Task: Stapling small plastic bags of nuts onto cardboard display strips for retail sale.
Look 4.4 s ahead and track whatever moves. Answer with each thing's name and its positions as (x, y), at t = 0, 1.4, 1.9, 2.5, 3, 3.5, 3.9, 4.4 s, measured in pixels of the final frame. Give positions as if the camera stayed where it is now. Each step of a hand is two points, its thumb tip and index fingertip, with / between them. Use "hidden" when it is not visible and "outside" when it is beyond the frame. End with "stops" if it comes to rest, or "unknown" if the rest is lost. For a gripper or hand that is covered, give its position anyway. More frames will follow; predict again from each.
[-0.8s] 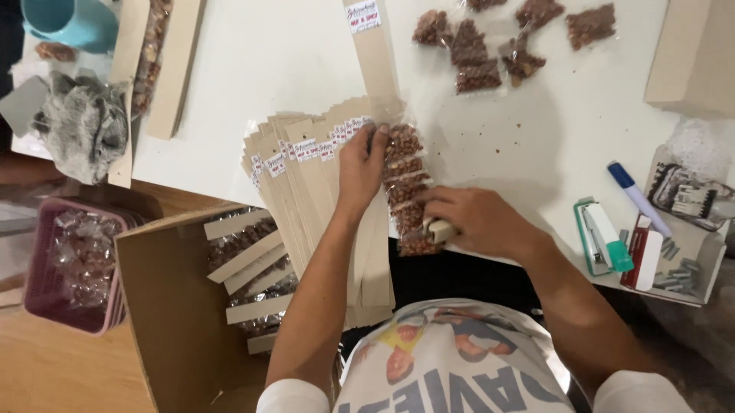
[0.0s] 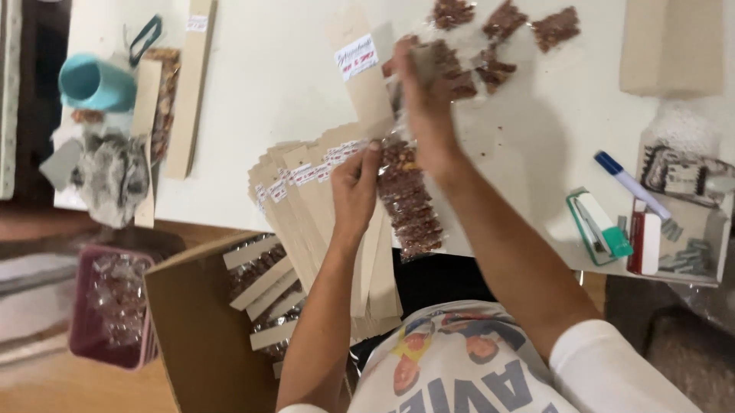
labeled cardboard strip with nut bags: (393, 155) (390, 141) (391, 151) (399, 146) (400, 152) (352, 152) (83, 380) (252, 323)
beige stapler: (423, 63) (408, 48) (427, 96) (400, 161) (427, 23) (414, 73) (441, 101) (441, 99)
small plastic bag of nuts: (442, 57) (393, 134) (391, 140) (397, 144) (402, 148) hidden hidden hidden
small plastic bag of nuts: (461, 85) hidden hidden (384, 124) (395, 123) (351, 149) (51, 392) hidden
left hand: (376, 148)/(369, 184) (367, 127)/(381, 155) (368, 133)/(382, 136) (370, 97)/(382, 100) (371, 117)/(385, 131) (321, 144)/(328, 189) (5, 395)/(45, 358) (234, 336)/(255, 328)
right hand: (404, 50)/(387, 74) (381, 49)/(385, 65) (424, 99)/(432, 93) (382, 131)/(392, 131) (407, 15)/(396, 49) (393, 76)/(403, 84) (421, 98)/(430, 102) (422, 96)/(432, 101)

